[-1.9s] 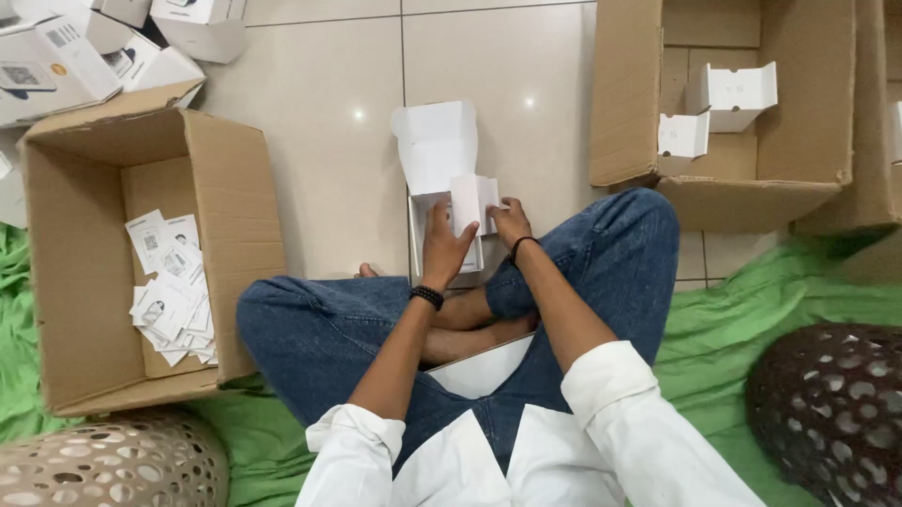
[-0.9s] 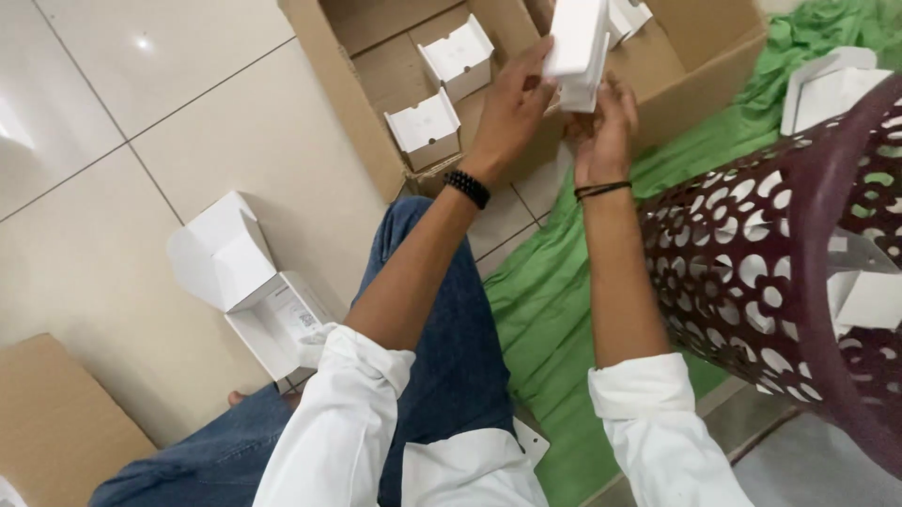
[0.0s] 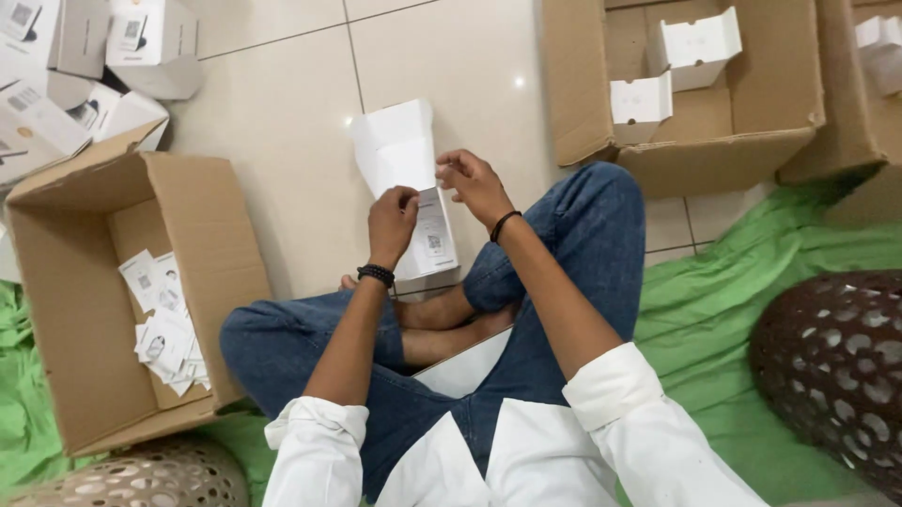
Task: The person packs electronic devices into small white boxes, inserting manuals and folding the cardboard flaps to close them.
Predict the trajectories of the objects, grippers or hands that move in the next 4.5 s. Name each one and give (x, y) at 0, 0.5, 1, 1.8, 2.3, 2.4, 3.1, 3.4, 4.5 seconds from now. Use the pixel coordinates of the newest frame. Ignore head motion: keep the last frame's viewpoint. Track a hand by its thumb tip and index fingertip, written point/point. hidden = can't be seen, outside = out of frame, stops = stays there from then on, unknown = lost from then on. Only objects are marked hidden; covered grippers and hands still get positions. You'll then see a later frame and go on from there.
white product box with hinged lid: (411, 197) (397, 200) (398, 199) (397, 178) stops
bunch of white paper manuals: (431, 237) (431, 237) (415, 228) (384, 230) (392, 232) (393, 232) (393, 223) (365, 232) (413, 203)
left hand: (416, 199)/(414, 192) (428, 231)/(391, 207) (420, 229)/(408, 218) (370, 222)/(357, 209) (377, 223)/(369, 203) (382, 222)/(378, 210) (361, 226)/(340, 205) (345, 225)/(330, 206) (357, 215)/(357, 196)
right hand: (440, 168)/(436, 164) (431, 232)/(436, 197) (433, 231)/(436, 199) (414, 192)/(415, 182) (411, 209)/(406, 211) (410, 209)/(408, 211) (421, 191)/(415, 187) (445, 172)/(429, 159) (420, 189)/(423, 183)

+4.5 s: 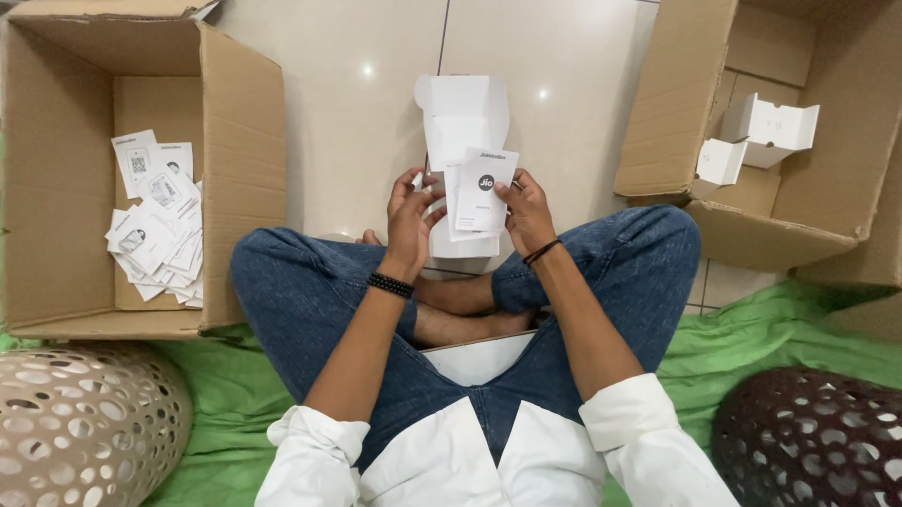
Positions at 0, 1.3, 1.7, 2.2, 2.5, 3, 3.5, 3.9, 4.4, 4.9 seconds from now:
white product box with hinged lid: (459, 148) (459, 148) (459, 148) (459, 148) (442, 176) (447, 152) (441, 226) (427, 199) (331, 57) hidden
bunch of white paper manuals: (479, 193) (168, 172) (131, 238) stops
left hand: (424, 187)/(426, 168) (88, 255)/(106, 239) (89, 247)/(94, 237) (360, 158)/(342, 130) (410, 156)/(414, 147) (410, 174)/(407, 147) (400, 188)/(406, 183) (382, 161)/(389, 163) (362, 185)/(338, 129) (361, 202)/(347, 146)
right hand: (494, 182)/(495, 176) (157, 168)/(162, 148) (180, 179)/(188, 145) (470, 144)/(485, 125) (483, 156)/(480, 150) (479, 176)/(476, 154) (468, 181)/(471, 176) (445, 181)/(460, 161) (364, 43)/(350, 55) outside

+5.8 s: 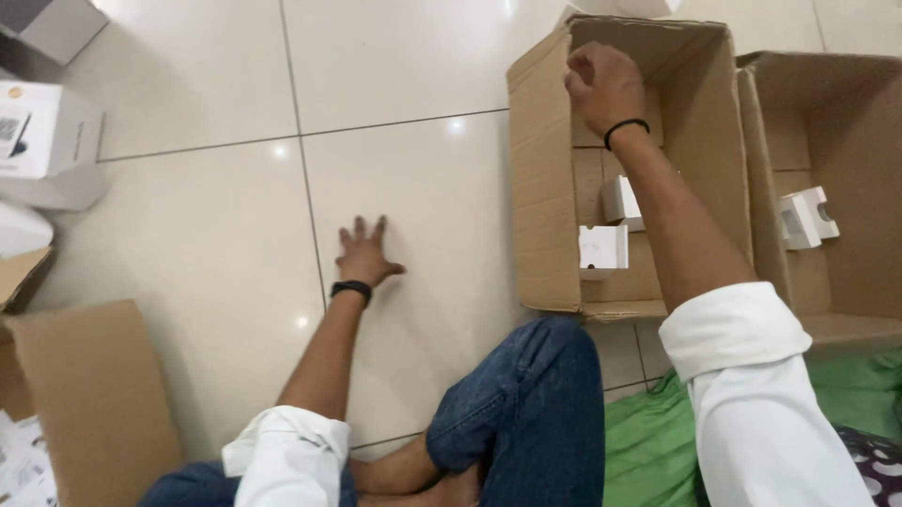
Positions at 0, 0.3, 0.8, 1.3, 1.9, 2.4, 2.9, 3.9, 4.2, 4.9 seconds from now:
white product box with hinged lid: (617, 7) (619, 16) (578, 25) (360, 143) (373, 214) (358, 205) (361, 219) (341, 354) (339, 368) (346, 350)
left hand: (406, 275)/(380, 217) (449, 287)/(433, 216) (448, 295)/(433, 225) (432, 301)/(420, 238) (377, 312)/(343, 288) (386, 342)/(364, 317) (362, 367)/(315, 341) (260, 380)/(227, 356) (269, 358)/(274, 344) (298, 363)/(295, 354)
right hand: (568, 77)/(573, 65) (642, 16)/(673, 3) (618, 12)/(626, 23) (406, 144)/(413, 106) (430, 299)/(431, 280) (411, 206)/(386, 179) (439, 227)/(416, 194) (398, 424)/(397, 405) (396, 429)/(398, 407) (375, 396)/(370, 373)

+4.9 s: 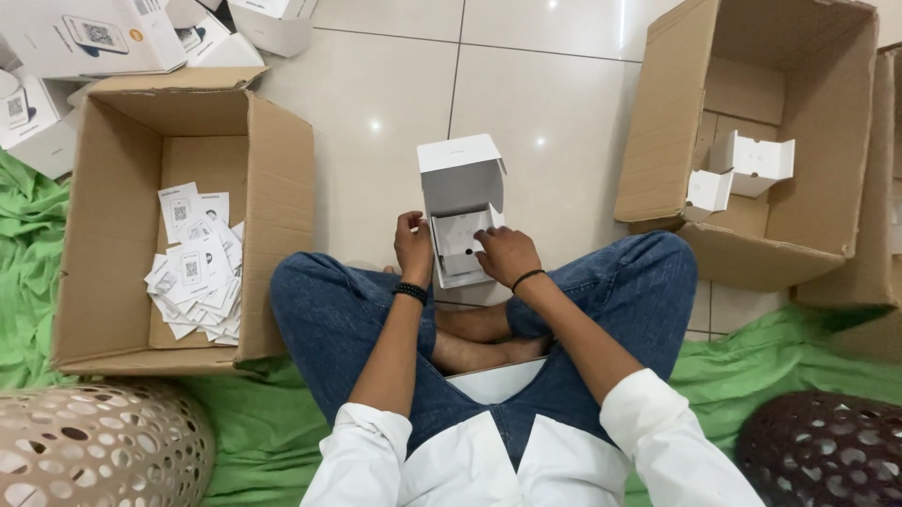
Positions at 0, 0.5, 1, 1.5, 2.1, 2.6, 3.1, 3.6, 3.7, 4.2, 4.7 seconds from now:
white product box with hinged lid: (464, 218) (464, 209) (485, 204) (485, 204) (485, 204) (470, 205) stops
white cardboard insert with round hole: (464, 242) (458, 227) (592, 189) (733, 153) (737, 164) stops
folded white cardboard insert: hidden hidden (482, 234) (482, 234) (478, 229) (473, 228) (544, 210) (839, 254) (875, 270) outside hidden
left hand: (424, 220)/(421, 215) (427, 230)/(431, 218) (569, 208)/(569, 184) (685, 195)/(695, 160) (462, 238)/(461, 227) (455, 226)/(437, 200) (507, 207)/(505, 180) (821, 221)/(825, 187) (867, 239)/(877, 209) (766, 217)/(770, 199) (465, 234)/(461, 234)
right hand: (480, 255)/(480, 237) (475, 246)/(459, 209) (594, 225)/(619, 168) (722, 187)/(746, 170) (486, 266)/(470, 253) (472, 254)/(470, 247) (557, 235)/(557, 219) (878, 277)/(873, 247) outside/(890, 262) (849, 213)/(830, 196) (483, 240)/(475, 224)

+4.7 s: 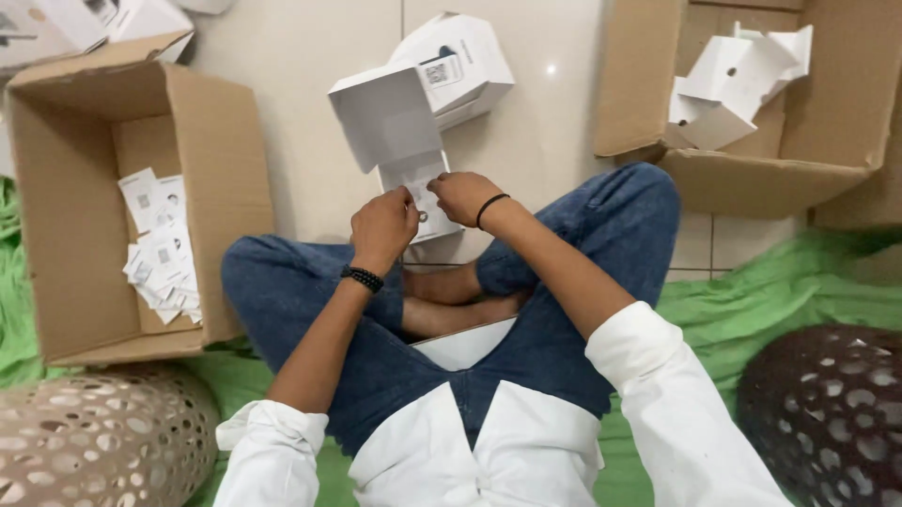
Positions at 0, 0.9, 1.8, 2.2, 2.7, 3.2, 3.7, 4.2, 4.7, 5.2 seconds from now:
white product box with hinged lid: (404, 158) (420, 161) (401, 153) (401, 153) (401, 153) (401, 153) (401, 153) (401, 153) (401, 153) (420, 215)
bunch of white paper manuals: (423, 201) (422, 209) (390, 192) (363, 180) (379, 186) (330, 170) (131, 236) (152, 286) stops
left hand: (412, 207)/(409, 208) (395, 225)/(376, 199) (391, 193)/(387, 183) (357, 180)/(363, 172) (368, 183)/(376, 176) (336, 183)/(331, 168) (133, 235)/(107, 230) (213, 192)/(164, 176) (318, 165)/(350, 152) (388, 198)/(383, 198)
right hand: (440, 210)/(431, 192) (433, 205)/(421, 179) (430, 172)/(426, 168) (473, 147)/(470, 136) (434, 167)/(425, 162) (357, 181)/(360, 172) (176, 225)/(166, 204) (380, 138)/(382, 128) (452, 135)/(450, 132) (434, 196)/(444, 186)

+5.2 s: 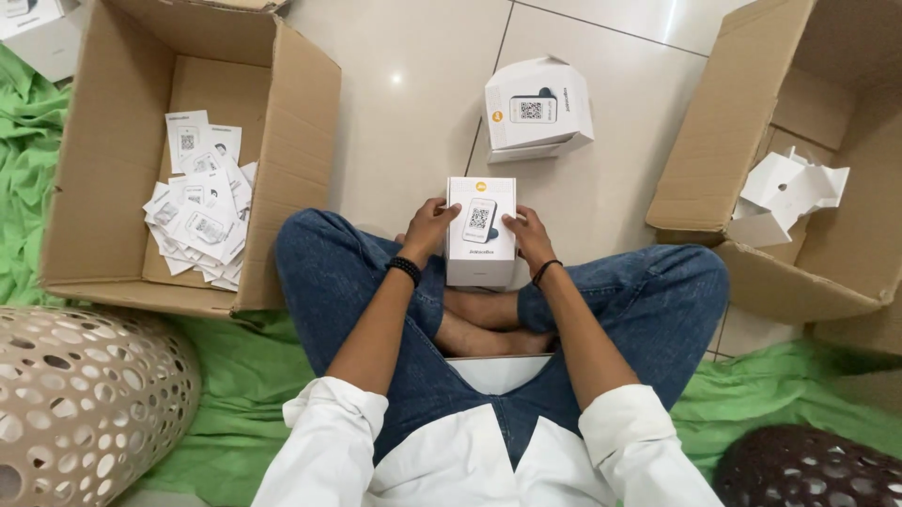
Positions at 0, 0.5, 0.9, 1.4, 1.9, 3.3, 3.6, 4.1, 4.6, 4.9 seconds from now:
white product box with hinged lid: (481, 230) (425, 135) outside hidden hidden hidden hidden hidden hidden hidden
white product box with hinged lid: (538, 110) (538, 110) (538, 110) (538, 110) (528, 118) (516, 209) (523, 179) (509, 178) (510, 187) (512, 185)
left hand: (457, 206)/(445, 203) (355, 126)/(364, 123) (359, 172)/(355, 140) (372, 191)/(368, 155) (373, 174)/(373, 138) (465, 206)/(462, 211) (441, 177)/(428, 139) (485, 230)/(473, 191) (475, 235)/(467, 203) (480, 242)/(472, 212)
right hand: (505, 217)/(511, 208) (456, 123)/(467, 117) outside outside (511, 129)/(522, 101) (577, 192)/(569, 208) (638, 182)/(636, 152) (532, 244)/(548, 199) (508, 237)/(508, 198) (511, 238)/(510, 192)

